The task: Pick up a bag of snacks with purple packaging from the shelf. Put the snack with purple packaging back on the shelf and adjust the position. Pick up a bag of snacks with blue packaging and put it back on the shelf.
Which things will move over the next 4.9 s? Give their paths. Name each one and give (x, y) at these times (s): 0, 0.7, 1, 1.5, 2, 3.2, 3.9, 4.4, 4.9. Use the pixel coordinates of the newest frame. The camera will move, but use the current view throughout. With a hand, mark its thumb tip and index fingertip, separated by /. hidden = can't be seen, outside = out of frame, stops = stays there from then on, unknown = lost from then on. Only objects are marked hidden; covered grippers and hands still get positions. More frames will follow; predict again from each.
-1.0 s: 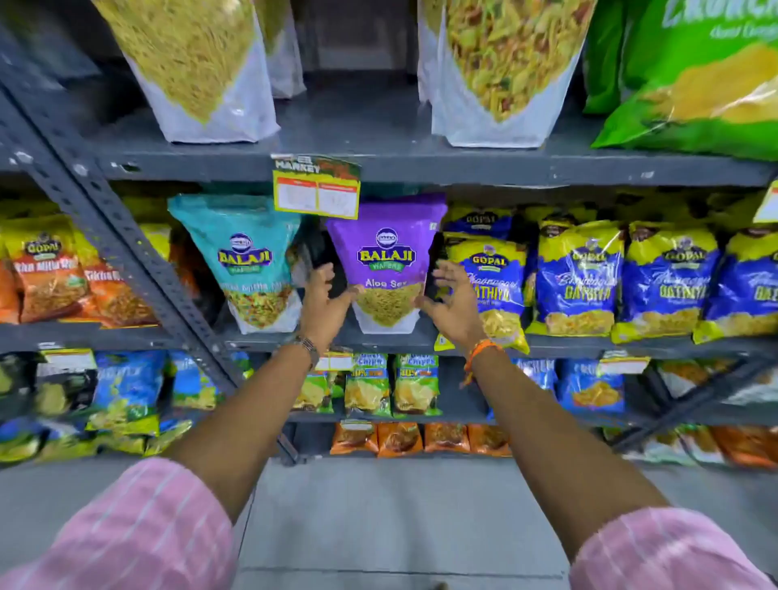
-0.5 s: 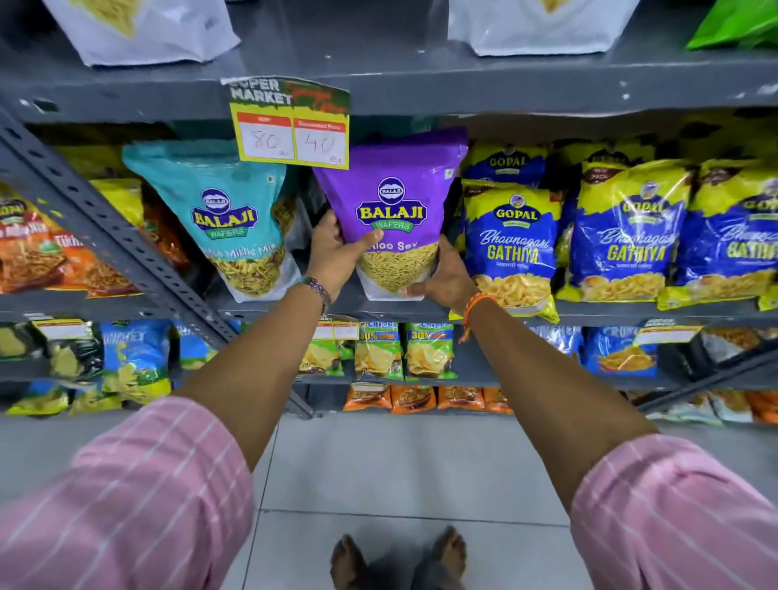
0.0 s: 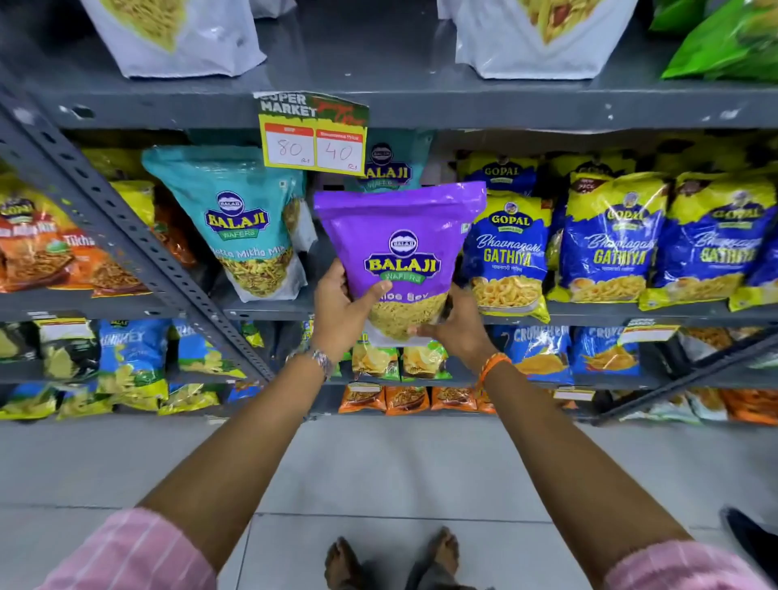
purple Balaji Aloo Sev snack bag: (401, 265) (368, 38) outside outside outside outside stops
teal-blue Balaji Khatta Mitha Mix snack bag: (542, 34) (542, 34) (542, 34) (542, 34) (542, 34) outside (608, 65) (418, 298) (388, 230)
left hand: (384, 287)/(368, 259) (313, 39)/(290, 6) outside outside outside outside (641, 51)/outside (411, 301)/(382, 266) (377, 233)/(353, 204)
right hand: (407, 328)/(426, 285) (404, 229)/(438, 146) (381, 48)/outside outside outside outside (591, 247)/(629, 144) (431, 359)/(437, 302) (400, 293)/(412, 249)

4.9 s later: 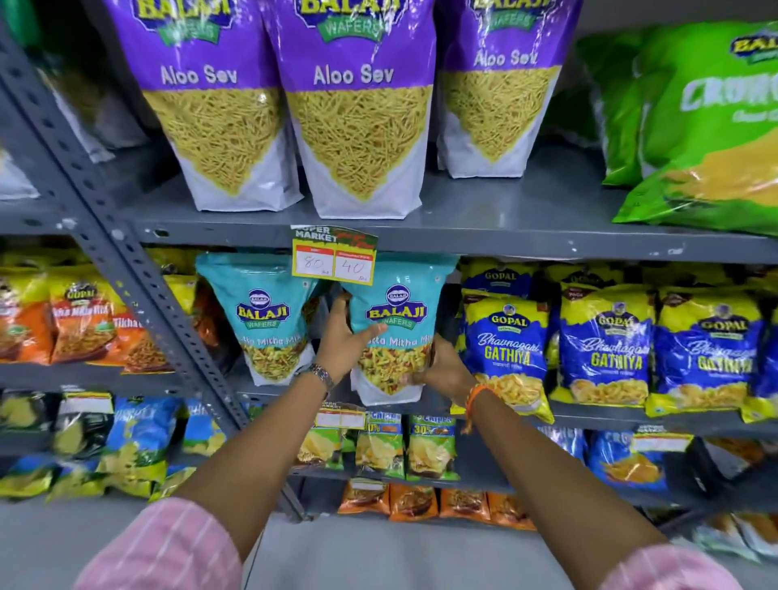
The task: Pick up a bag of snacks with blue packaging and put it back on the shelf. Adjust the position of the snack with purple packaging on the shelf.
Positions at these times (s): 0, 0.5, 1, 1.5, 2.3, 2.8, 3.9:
purple Balaji Aloo Sev snack bag: (354, 85) (354, 85) (354, 85) (354, 85) (360, 67) (482, 38) (521, 58)
left hand: (383, 330)/(364, 303) (381, 327)/(359, 292) (374, 338)/(351, 304) (326, 299)/(307, 268) (362, 190)/(308, 136) (483, 171)/(410, 112) (490, 205)/(436, 132)
right hand: (404, 387)/(416, 344) (396, 376)/(414, 338) (402, 373)/(432, 333) (462, 232)/(491, 215) (377, 108)/(390, 85) (503, 77)/(511, 47) (539, 110)/(548, 79)

